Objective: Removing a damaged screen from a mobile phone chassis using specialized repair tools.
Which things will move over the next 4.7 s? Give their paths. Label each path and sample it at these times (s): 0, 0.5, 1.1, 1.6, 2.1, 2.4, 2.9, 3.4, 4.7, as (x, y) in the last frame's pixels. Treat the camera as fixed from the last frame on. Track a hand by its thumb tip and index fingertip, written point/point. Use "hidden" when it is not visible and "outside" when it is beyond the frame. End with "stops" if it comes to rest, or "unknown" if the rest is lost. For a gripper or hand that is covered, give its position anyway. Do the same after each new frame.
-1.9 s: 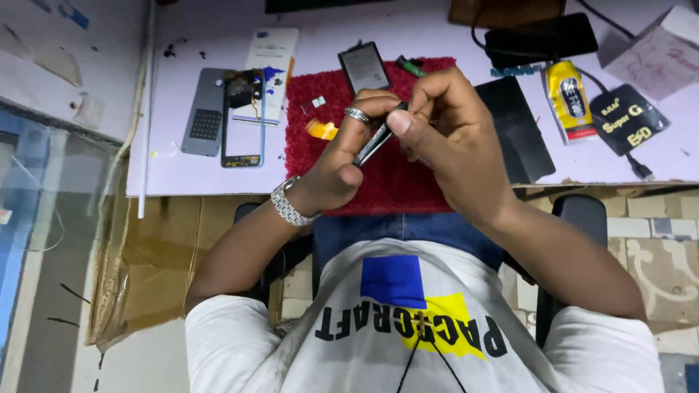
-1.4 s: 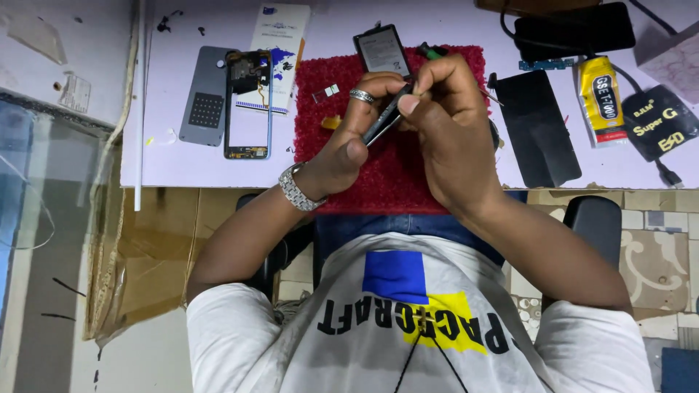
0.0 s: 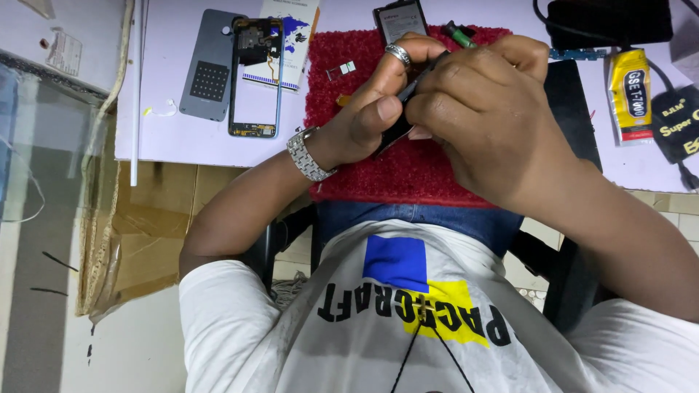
phone chassis with green circuit board: (405, 100) (397, 100) (405, 118) (390, 142) (374, 139) (414, 97) (470, 77) (454, 85) (365, 120)
damaged phone screen with orange flex cable: (402, 124) (401, 142) (435, 152) (451, 174) (464, 178) (491, 127) (511, 83) (498, 90) hidden
left hand: (394, 104)/(440, 52) (371, 99)/(426, 57) (364, 177)/(405, 71) (351, 214)/(404, 94) (337, 212)/(383, 91) (383, 192)/(396, 41) (454, 163)/(439, 160) (459, 171)/(464, 163) (316, 107)/(409, 121)
right hand: (421, 90)/(422, 124) (409, 137)/(420, 142) (391, 187)/(456, 98) (396, 190)/(442, 118) (407, 188)/(443, 110) (422, 182)/(454, 104) (502, 110)/(461, 99) (486, 134)/(451, 121) (497, 84)/(522, 52)

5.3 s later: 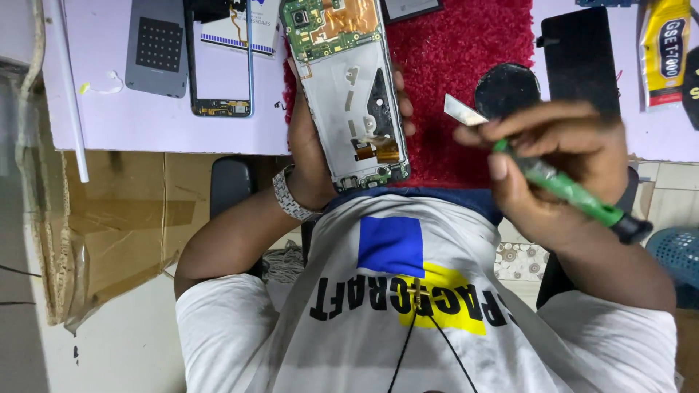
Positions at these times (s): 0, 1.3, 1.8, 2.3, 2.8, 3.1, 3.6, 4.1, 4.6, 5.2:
green-handled screwdriver: (562, 188) (509, 168) (508, 155) (528, 188) (539, 199) (528, 201) (510, 168) (506, 161) (496, 180) (587, 137)
left hand: (308, 79)/(398, 79) (304, 86)/(390, 74) (304, 82)/(381, 65) (312, 74)/(395, 68) (312, 75)/(395, 73) (310, 83)/(396, 75) (310, 79)/(394, 68) (316, 77)/(403, 79) (318, 79)/(409, 87) (318, 79)/(404, 80)
right hand: (497, 156)/(532, 148) (459, 164)/(474, 152) (463, 157)/(475, 141) (467, 163)/(463, 165) (502, 187)/(469, 172) (488, 189)/(461, 168) (479, 166)/(453, 149) (468, 167)/(451, 145) (442, 181)/(438, 153) (535, 130)/(521, 135)

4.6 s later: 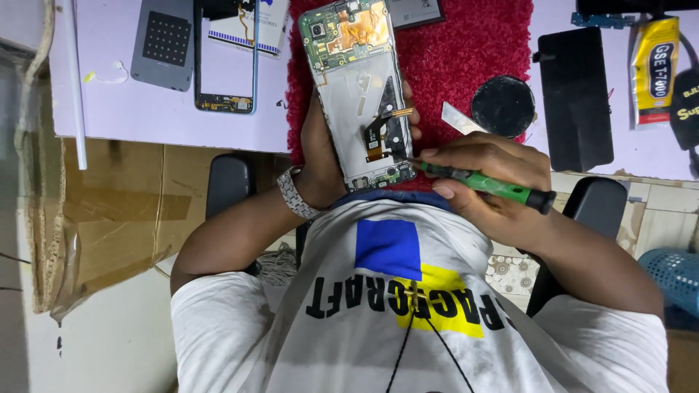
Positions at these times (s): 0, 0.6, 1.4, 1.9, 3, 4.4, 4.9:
phone chassis with green circuit board: (357, 95) (354, 95) (370, 105) (430, 105) (453, 164) (409, 193) (489, 193)
damaged phone screen with orange flex cable: hidden hidden (294, 83) (322, 116) (376, 75) (327, 104) (359, 117)
green-handled screwdriver: (486, 183) (572, 144) (435, 195) (450, 190) (467, 187) (460, 196) hidden
left hand: (320, 81)/(408, 94) (321, 81)/(403, 86) (356, 112)/(387, 103) (341, 121)/(339, 70) (366, 124)/(385, 108) (438, 172)/(457, 113) (439, 159)/(447, 196)
right hand: (436, 185)/(433, 157) (526, 140)/(514, 144) (391, 197)/(438, 109) (402, 205)/(439, 108) (421, 194)/(485, 102) (411, 199)/(457, 115) (436, 209)/(474, 110)

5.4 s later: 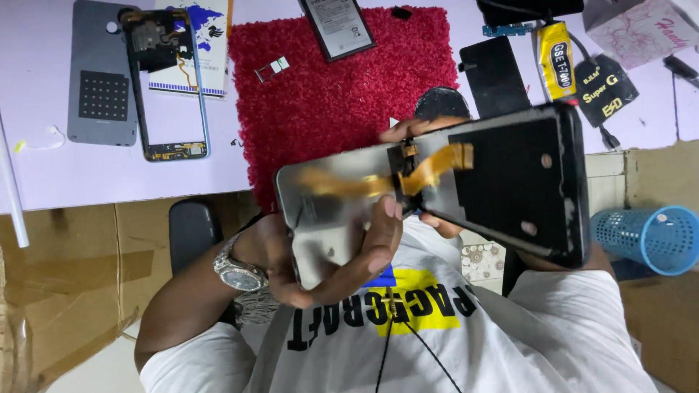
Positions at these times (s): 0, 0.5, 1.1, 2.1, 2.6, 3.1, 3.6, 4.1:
phone chassis with green circuit board: (497, 183) (445, 194) (333, 132) (342, 126) (339, 131) (331, 131) (347, 139) (338, 137)
damaged phone screen with orange flex cable: (339, 207) (324, 145) (353, 78) hidden hidden hidden hidden hidden
green-handled screwdriver: hidden hidden (419, 212) (426, 161) (426, 163) (429, 169) (428, 163) (433, 164)
left hand: (321, 219)/(389, 213) (374, 188)/(378, 170) (335, 178)/(298, 132) (330, 140)/(305, 96) (329, 147)/(305, 107) (311, 137)/(284, 97) (323, 146)/(305, 99) (315, 148)/(293, 103)
right hand: (431, 206)/(418, 127) (416, 180)/(428, 125) (377, 224)/(435, 137) (397, 191)/(389, 151) (397, 190)/(392, 155) (397, 189)/(385, 155) (399, 205)/(391, 159) (397, 204)/(389, 159)

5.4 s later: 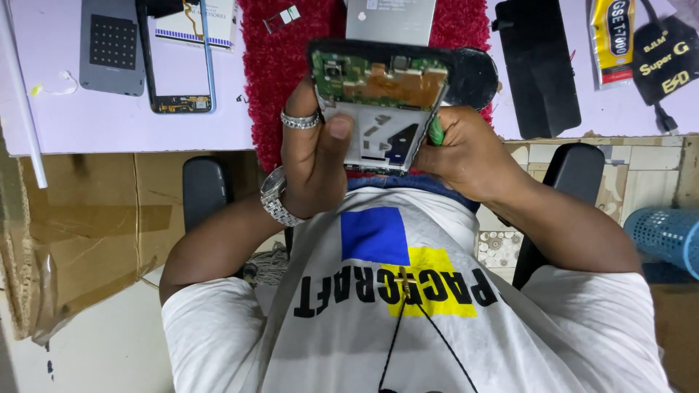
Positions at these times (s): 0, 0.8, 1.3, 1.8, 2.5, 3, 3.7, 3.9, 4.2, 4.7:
phone chassis with green circuit board: (376, 109) (369, 114) (376, 183) (363, 193) (340, 142) (361, 66) (374, 92) (361, 94) (351, 92) (334, 93)
damaged phone screen with orange flex cable: (390, 22) (391, 29) (489, 87) (413, 186) (379, 134) (391, 80) (393, 109) (405, 91) (393, 91) (374, 108)
green-handled screwdriver: (436, 131) (434, 130) (475, 134) (448, 160) (457, 41) (535, 3) stops
left hand: (340, 124)/(330, 70) (333, 127)/(341, 79) (288, 117)/(369, 41) (369, 152)/(369, 74) (367, 104)/(362, 41) (375, 128)/(348, 5) (387, 131)/(361, 33) (376, 119)/(355, 37) (370, 116)/(347, 31) (355, 117)/(317, 36)
right hand: (392, 157)/(379, 134) (391, 157)/(396, 150) (439, 109)/(445, 124) (415, 134)/(409, 108) (425, 81)/(459, 7) (360, 134)/(388, 16) (388, 133)/(389, 44) (408, 127)/(400, 47) (392, 120)/(410, 44) (361, 163)/(375, 51)

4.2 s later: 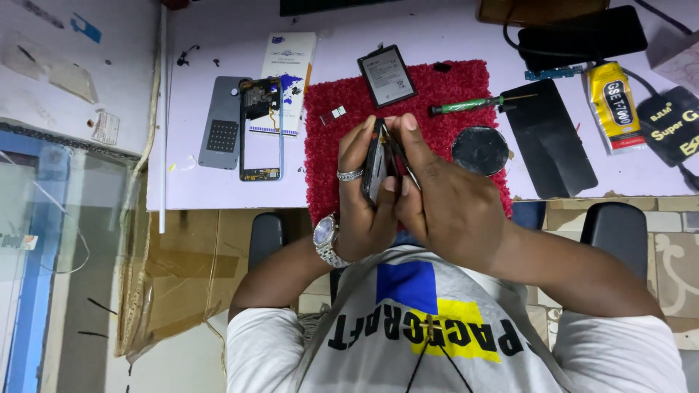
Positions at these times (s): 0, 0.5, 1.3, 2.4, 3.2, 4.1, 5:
phone chassis with green circuit board: (374, 164) (358, 166) (336, 175) (310, 184) (312, 181) (385, 185) (385, 185)
damaged phone screen with orange flex cable: (402, 162) (385, 173) (396, 174) (417, 132) (411, 126) (442, 109) (457, 105)
left hand: (387, 179)/(370, 126) (374, 180)/(348, 132) (371, 185)/(331, 130) (294, 173)/(304, 106) (286, 158)/(322, 107) (380, 157)/(387, 148) (404, 179)/(410, 182)
right hand: (405, 182)/(410, 132) (379, 211)/(383, 139) (395, 226)/(388, 138) (437, 123)/(396, 135) (415, 139)/(392, 121) (448, 112)/(420, 84) (466, 103)/(439, 73)

